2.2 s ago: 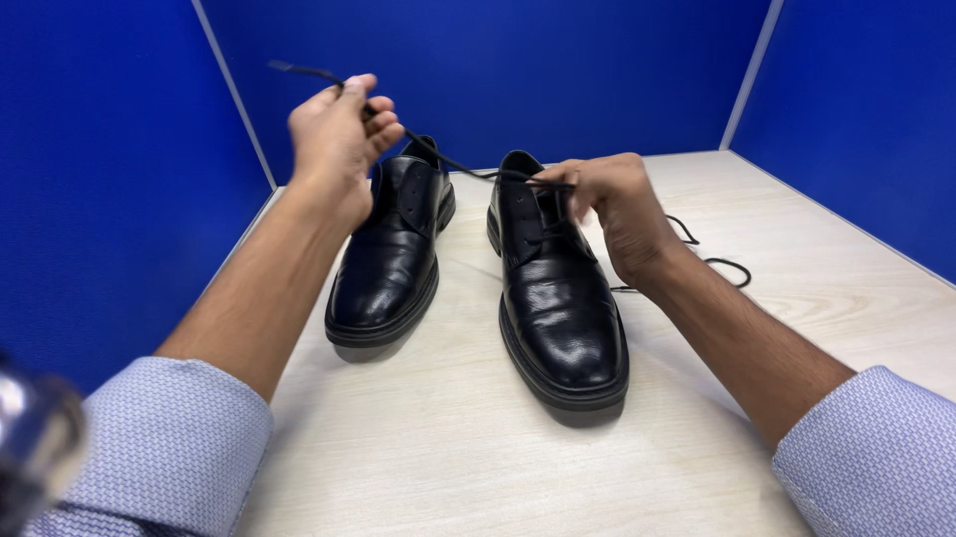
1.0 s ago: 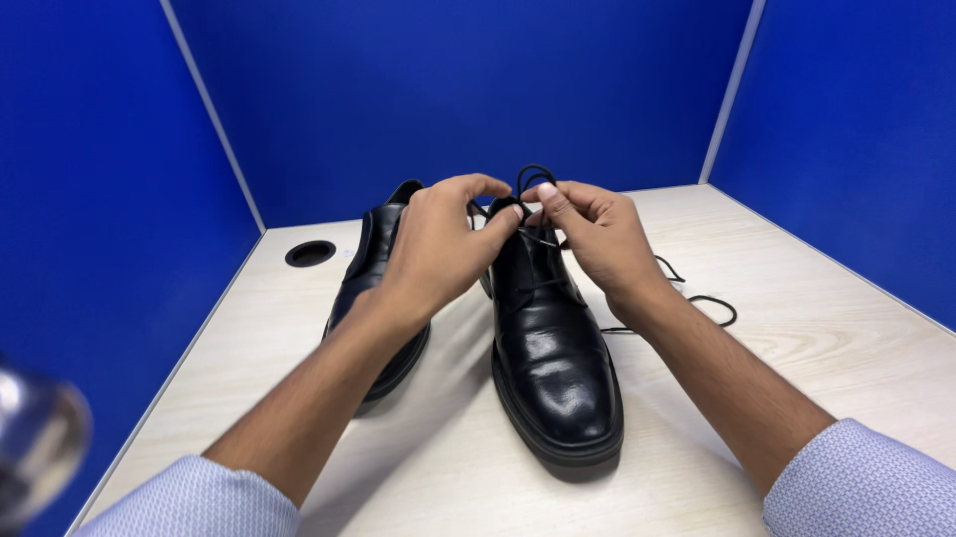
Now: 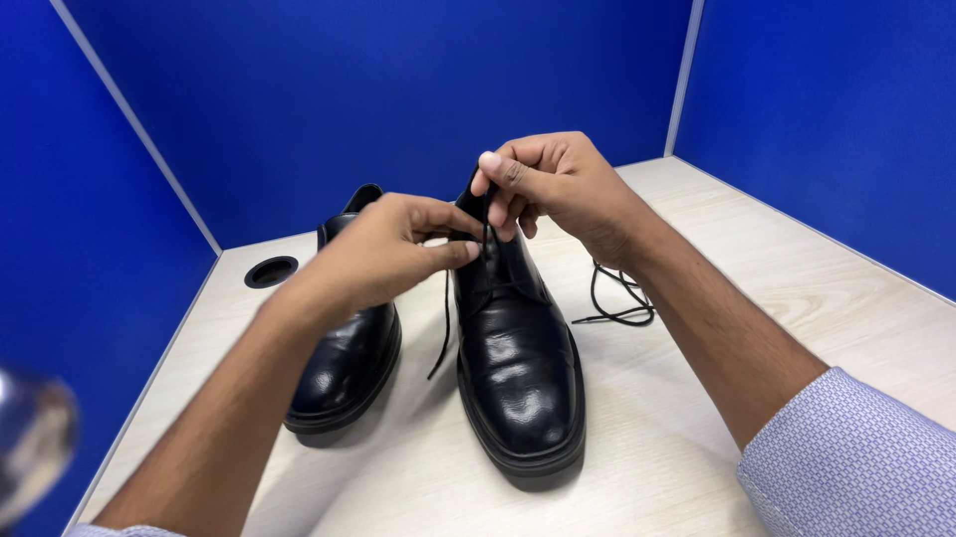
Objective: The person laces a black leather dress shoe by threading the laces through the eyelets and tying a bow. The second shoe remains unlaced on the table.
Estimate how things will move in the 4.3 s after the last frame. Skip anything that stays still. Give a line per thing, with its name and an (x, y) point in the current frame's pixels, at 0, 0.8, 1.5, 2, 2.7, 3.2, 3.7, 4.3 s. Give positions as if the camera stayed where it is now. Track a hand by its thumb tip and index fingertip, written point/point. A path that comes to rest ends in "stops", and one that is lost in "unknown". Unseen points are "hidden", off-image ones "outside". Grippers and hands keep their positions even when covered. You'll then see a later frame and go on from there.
black shoelace: (487, 236) (498, 227) (501, 236) (489, 256) (481, 274) (497, 281) (500, 286) (550, 284)
left hand: (472, 252)/(475, 235) (468, 267)/(491, 242) (489, 251)/(498, 241) (478, 245)/(477, 236) (410, 241)/(400, 262) (330, 223)/(315, 255) (368, 204)/(347, 217) (522, 276)/(522, 269)
right hand: (487, 161)/(485, 196) (534, 147)/(518, 177) (529, 149)/(517, 166) (526, 197)/(536, 157) (571, 189)/(592, 202) (629, 153)/(606, 169) (576, 176)/(552, 191) (571, 144)/(556, 125)

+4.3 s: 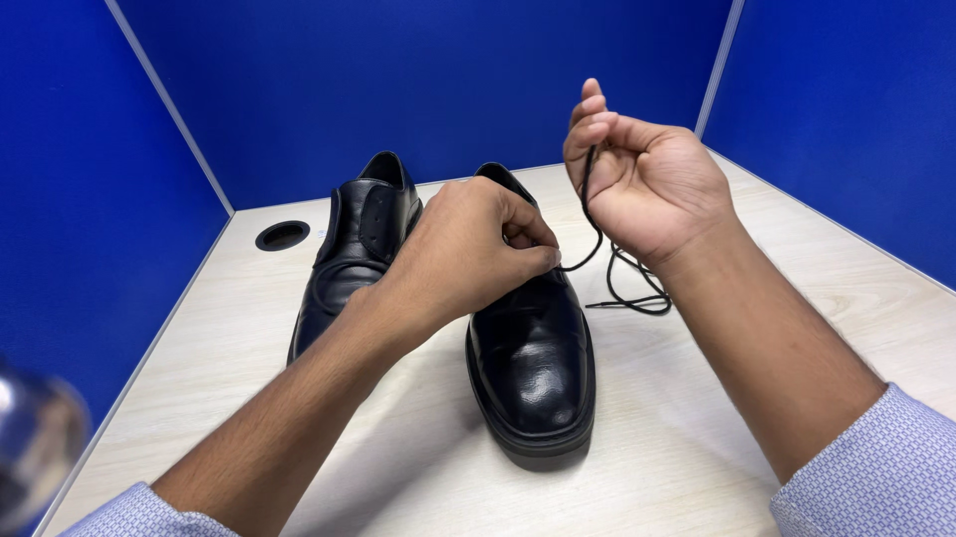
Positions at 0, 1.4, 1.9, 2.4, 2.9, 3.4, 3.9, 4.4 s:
black shoelace: (575, 264) (574, 295) (580, 298) (571, 290) (528, 261) (528, 258) (524, 257) (535, 263)
left hand: (551, 254)/(549, 247) (527, 193)/(522, 180) (512, 245)/(521, 226) (522, 243)/(522, 239) (423, 140)/(448, 156) (392, 116)/(412, 120) (440, 171)/(436, 169) (526, 246)/(522, 234)
right hand: (611, 116)/(596, 94) (554, 220)/(556, 217) (568, 238)/(566, 243) (558, 243)/(564, 244) (560, 223)/(557, 217) (543, 189)/(543, 197) (530, 201)/(538, 213) (545, 198)/(541, 213)

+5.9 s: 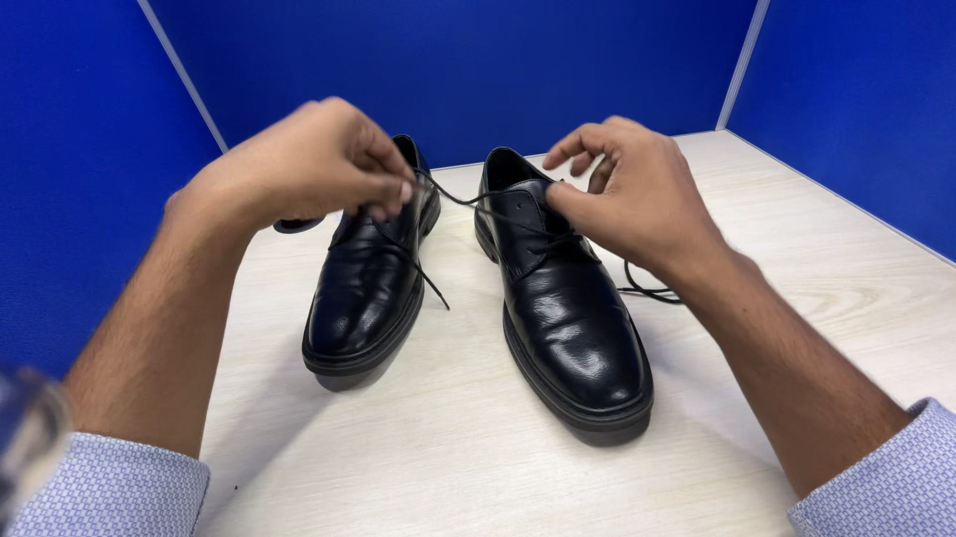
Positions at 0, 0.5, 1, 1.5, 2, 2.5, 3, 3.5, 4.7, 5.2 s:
black shoelace: (515, 224) (530, 224) (504, 219) (534, 235) (538, 250) (562, 299) (543, 301) (535, 303) (527, 295) (530, 294)
left hand: (411, 191)/(409, 183) (495, 184)/(492, 176) (446, 131)/(448, 116) (507, 153)/(472, 125) (511, 144)/(518, 155) (501, 157)/(506, 161) (497, 232)/(497, 219) (514, 252)/(506, 240) (505, 238)/(501, 225) (496, 239)/(488, 194)
right hand: (562, 195)/(555, 169) (519, 184)/(525, 192) (554, 278)/(558, 273) (530, 197)/(538, 207) (519, 203)/(531, 205) (498, 229)/(529, 250) (541, 234)/(558, 220) (533, 240)/(550, 232) (535, 212)/(550, 249) (538, 209)/(554, 245)

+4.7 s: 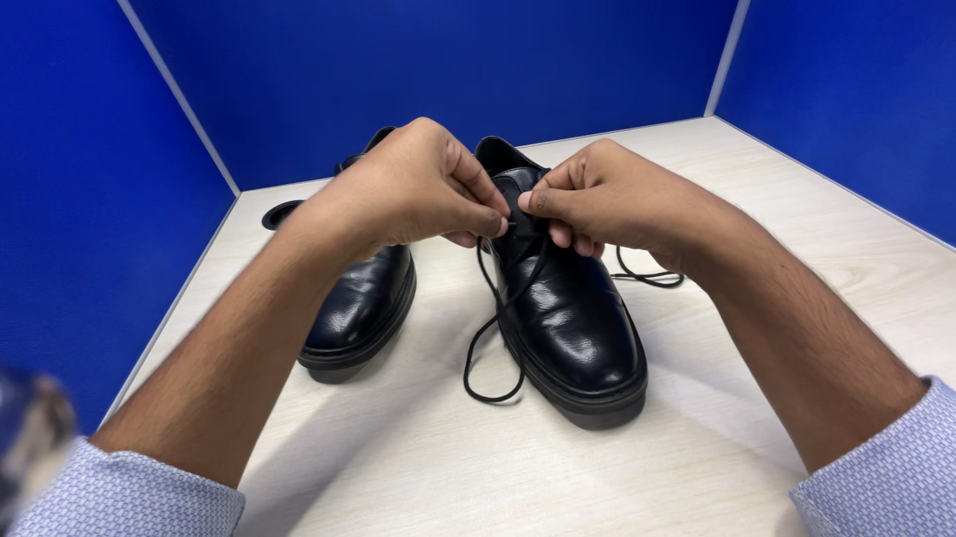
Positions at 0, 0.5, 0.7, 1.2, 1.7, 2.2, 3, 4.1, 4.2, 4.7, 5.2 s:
black shoelace: (520, 286) (523, 285) (524, 285) (522, 281) (518, 281) (528, 175) (528, 229) (538, 223) (540, 222) (540, 226) (547, 217)
left hand: (496, 229)/(492, 215) (486, 230)/(478, 185) (493, 220)/(478, 172) (502, 216)/(501, 162) (499, 221)/(490, 187) (526, 210)/(501, 200) (524, 132)/(520, 124) (512, 164)/(502, 177) (512, 160)/(501, 176) (533, 171)/(526, 168) (524, 181)/(525, 178)
right hand: (526, 201)/(542, 239) (529, 198)/(545, 235) (529, 202)/(545, 234) (547, 207)/(529, 194) (530, 211)/(527, 220) (633, 67)/(605, 75) (537, 180)/(524, 175) (593, 182)/(598, 203) (574, 178)/(578, 189) (531, 198)/(540, 201) (565, 143)/(571, 158)

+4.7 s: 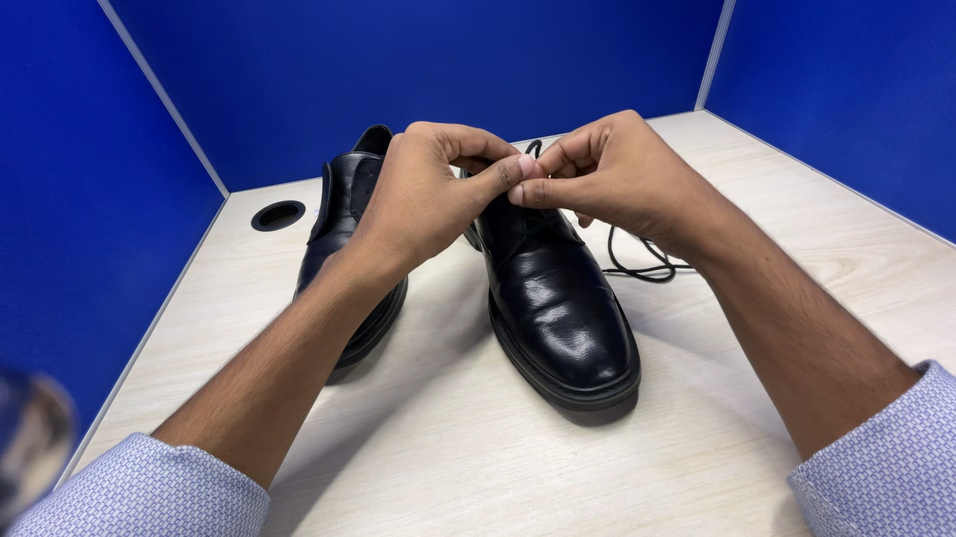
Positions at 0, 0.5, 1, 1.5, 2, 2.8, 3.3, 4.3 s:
black leather dress shoe: (553, 283) (551, 277) (549, 280) (568, 275) (544, 271) (529, 273) stops
black shoelace: (529, 221) (535, 212) (540, 204) (546, 204) (532, 204) (515, 205) (516, 206) (518, 217)
left hand: (521, 167)/(513, 164) (512, 177)/(513, 174) (513, 193)/(510, 198) (527, 167)/(521, 189) (522, 161)/(515, 175) (488, 161)/(467, 170) (477, 153)/(462, 139) (497, 202)/(492, 198)
right hand: (520, 194)/(528, 196) (551, 139)/(558, 154) (555, 140)/(556, 161) (580, 140)/(572, 158) (582, 132)/(572, 149) (564, 112)/(556, 133) (563, 119)/(560, 150) (539, 193)/(532, 194)

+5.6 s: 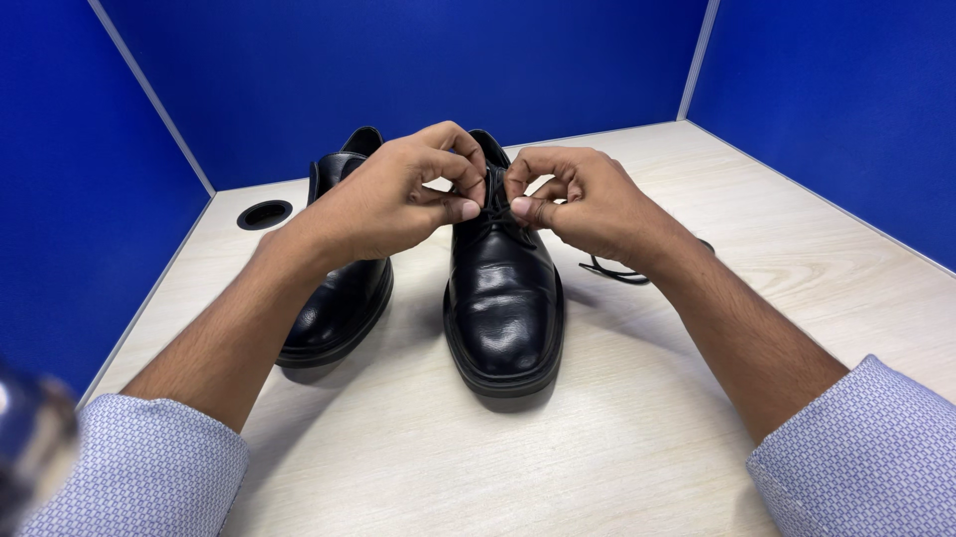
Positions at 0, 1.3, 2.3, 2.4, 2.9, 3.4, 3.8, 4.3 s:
black shoelace: (494, 218) (492, 202) (505, 190) (505, 187) (552, 234) (560, 208) (542, 227) (543, 225)
left hand: (479, 213)/(476, 214) (417, 146)/(434, 169) (479, 165)/(480, 172) (477, 156)/(480, 174) (495, 168)/(496, 135) (486, 151)/(478, 153) (521, 162)/(499, 187) (491, 141)/(480, 155)
right hand: (511, 207)/(512, 208) (547, 157)/(542, 161) (573, 160)/(567, 155) (600, 139)/(587, 140) (583, 138)/(580, 133) (619, 138)/(601, 126) (519, 186)/(507, 159) (537, 163)/(538, 173)

